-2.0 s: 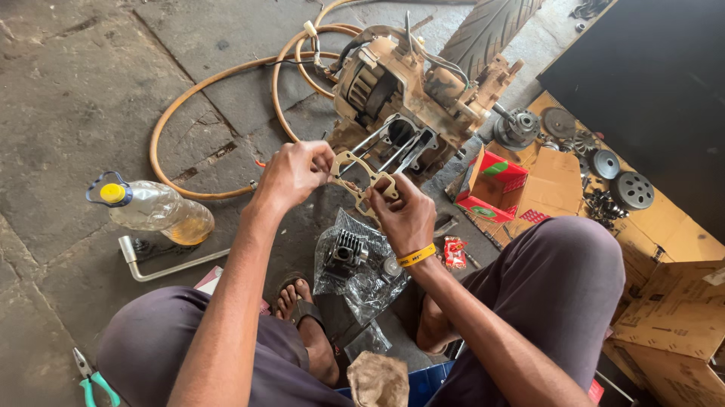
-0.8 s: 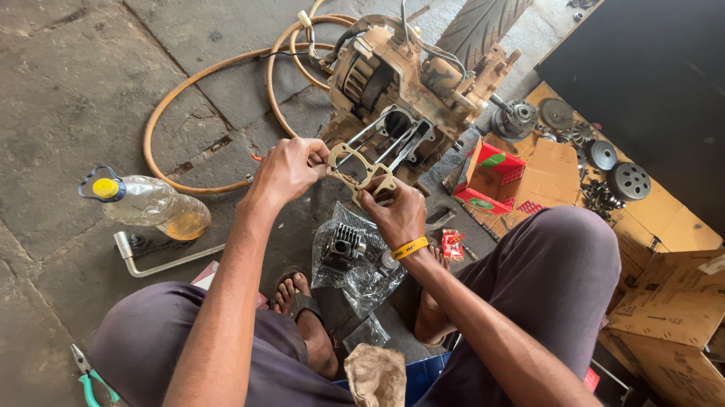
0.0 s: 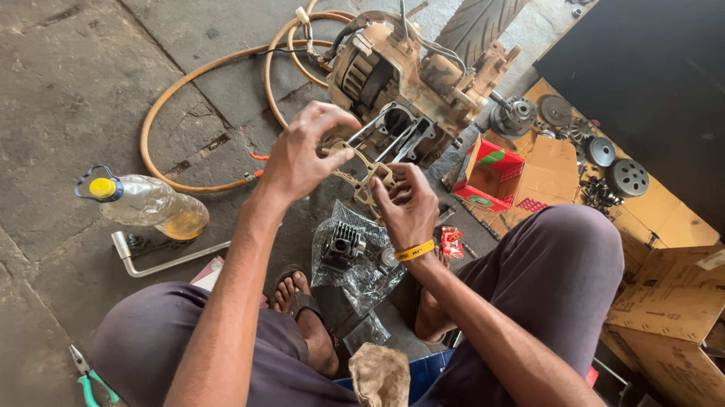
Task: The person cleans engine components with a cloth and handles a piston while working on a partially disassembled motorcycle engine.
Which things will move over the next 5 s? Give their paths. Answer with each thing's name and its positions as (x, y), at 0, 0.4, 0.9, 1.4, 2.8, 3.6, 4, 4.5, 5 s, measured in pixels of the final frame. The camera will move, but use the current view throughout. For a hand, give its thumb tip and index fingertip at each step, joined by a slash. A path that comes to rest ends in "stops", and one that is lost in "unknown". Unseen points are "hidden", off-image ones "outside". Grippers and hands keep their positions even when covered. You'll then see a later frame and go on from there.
tan cylinder base gasket: (361, 173) (362, 173) (356, 173) (348, 167) (346, 170) (347, 165) (357, 172) (359, 168) (357, 176)
left hand: (352, 153)/(354, 126) (368, 164)/(365, 155) (335, 137)/(334, 131) (337, 143)/(333, 138) (338, 138)/(337, 134) (336, 144)/(336, 134) (322, 162)/(327, 154) (328, 162)/(326, 155) (321, 166)/(325, 160)
right hand: (374, 178)/(385, 172) (377, 170)/(383, 166) (382, 164)/(389, 150) (355, 154)/(351, 137) (352, 152)/(348, 136) (355, 153)/(351, 136) (390, 157)/(382, 138) (345, 206)/(340, 198) (318, 201)/(322, 190)

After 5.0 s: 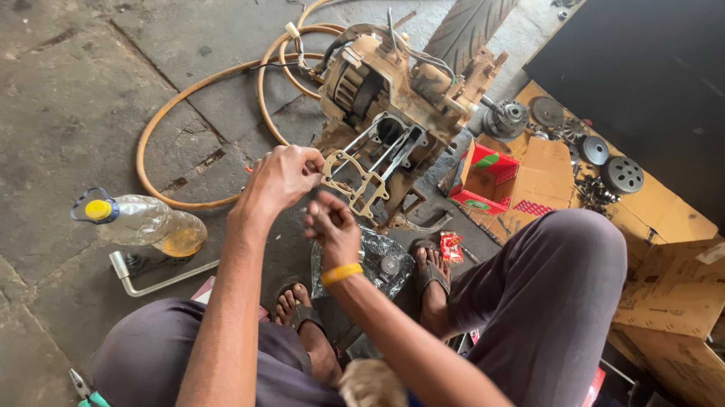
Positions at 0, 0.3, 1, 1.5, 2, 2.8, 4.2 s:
left hand: (319, 175)/(323, 169) (322, 172)/(320, 163) (321, 172)/(319, 165) (323, 171)/(321, 165) (325, 169)/(320, 162) (333, 147)/(333, 140) (357, 169)/(356, 159)
right hand: (318, 210)/(321, 198) (327, 190)/(332, 187) (332, 183)/(335, 178) (331, 182)/(333, 178) (334, 182)/(335, 177) (351, 152)/(356, 142) (371, 177)/(377, 168)

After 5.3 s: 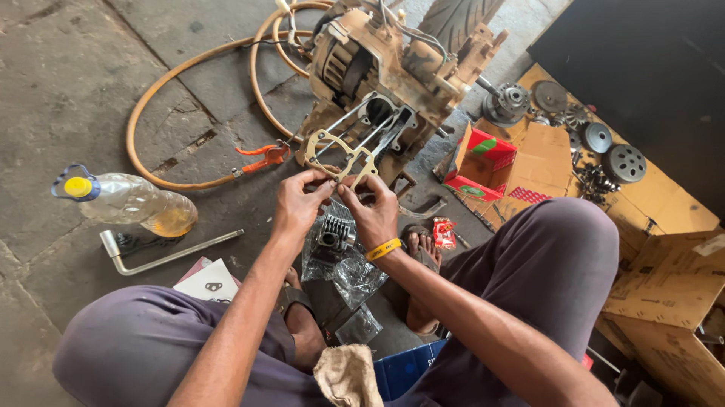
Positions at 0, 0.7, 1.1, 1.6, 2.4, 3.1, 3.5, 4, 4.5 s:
left hand: (334, 184)/(335, 179) (335, 181)/(337, 177) (335, 178)/(338, 174) (309, 158)/(312, 156) (312, 156)/(318, 154) (314, 158)/(318, 156) (315, 158)/(320, 158) (318, 160)/(322, 159) (320, 135)/(322, 128)
right hand: (342, 190)/(344, 187) (347, 182)/(351, 184) (347, 181)/(352, 180) (365, 218)/(373, 203) (381, 148)/(338, 136) (379, 151)/(340, 139) (379, 148)/(342, 139) (384, 149)/(340, 141) (376, 139)/(345, 111)

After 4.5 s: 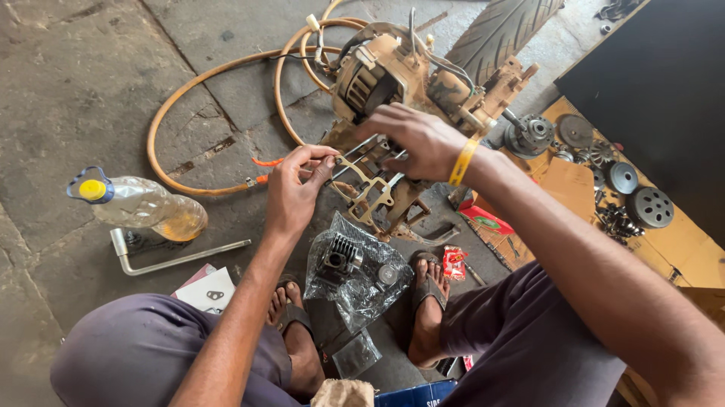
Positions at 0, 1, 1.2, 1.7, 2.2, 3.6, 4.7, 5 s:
left hand: (333, 159)/(335, 152) (334, 157)/(335, 152) (337, 157)/(337, 151) (334, 161)/(337, 149) (337, 159)/(340, 148) (329, 174)/(332, 172) (350, 198)/(354, 189) (351, 198)/(354, 192)
right hand: (389, 166)/(360, 136) (370, 168)/(345, 147) (356, 172)/(347, 149) (351, 172)/(342, 149) (354, 164)/(339, 146) (359, 166)/(343, 146) (376, 175)/(350, 142) (377, 176)/(350, 141)

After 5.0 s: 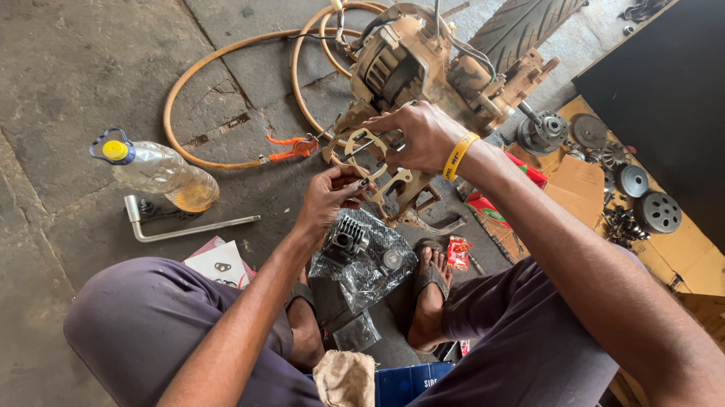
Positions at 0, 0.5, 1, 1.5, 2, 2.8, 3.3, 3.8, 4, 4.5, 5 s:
tan cylinder base gasket: (376, 167) (372, 161) (367, 163) (366, 164) (364, 160) (373, 169) (376, 164) (377, 158) (373, 154) (375, 156) (381, 154)
left hand: (364, 181)/(367, 175) (357, 185)/(360, 174) (356, 181)/(363, 180) (358, 181)/(365, 182) (360, 179)/(366, 177) (345, 154)/(347, 151) (354, 158)/(350, 149) (358, 159)/(348, 145) (358, 158)/(348, 143) (353, 156)/(353, 143) (347, 154)/(351, 139)
right hand: (392, 160)/(367, 123) (388, 173)/(366, 118) (366, 180)/(365, 120) (365, 181)/(366, 124) (371, 178)/(365, 122) (373, 138)/(368, 126) (377, 139)/(363, 120) (427, 154)/(423, 164) (413, 160)/(403, 167) (400, 173)/(406, 169) (408, 161)/(415, 166)

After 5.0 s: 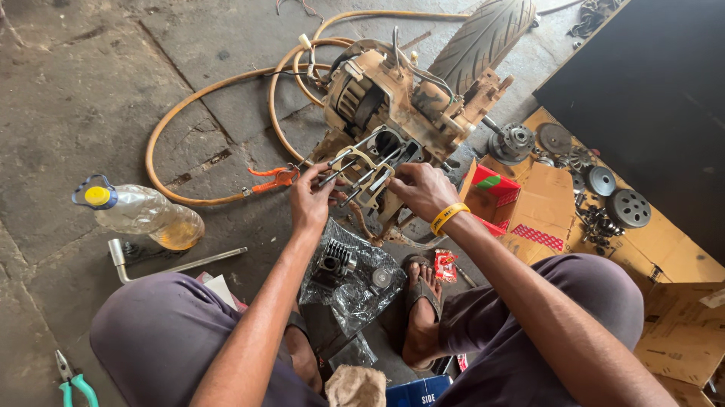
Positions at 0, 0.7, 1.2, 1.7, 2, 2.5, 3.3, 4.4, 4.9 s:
tan cylinder base gasket: (365, 175) (366, 172) (357, 165) (356, 166) (360, 165) (366, 164) (376, 165) stops
left hand: (333, 178)/(336, 164) (333, 172)/(339, 170) (336, 169)/(340, 170) (334, 165)/(338, 152) (334, 167)/(333, 156) (339, 161)/(339, 155) (342, 158)/(344, 157) (368, 209)/(359, 193) (366, 202)/(357, 194)
right hand: (390, 180)/(398, 184) (381, 168)/(388, 164) (357, 152)/(367, 150) (358, 147)/(363, 143) (358, 146)/(362, 142) (368, 144)/(370, 139) (429, 127)/(417, 125) (394, 199)/(387, 184) (401, 184)/(388, 185)

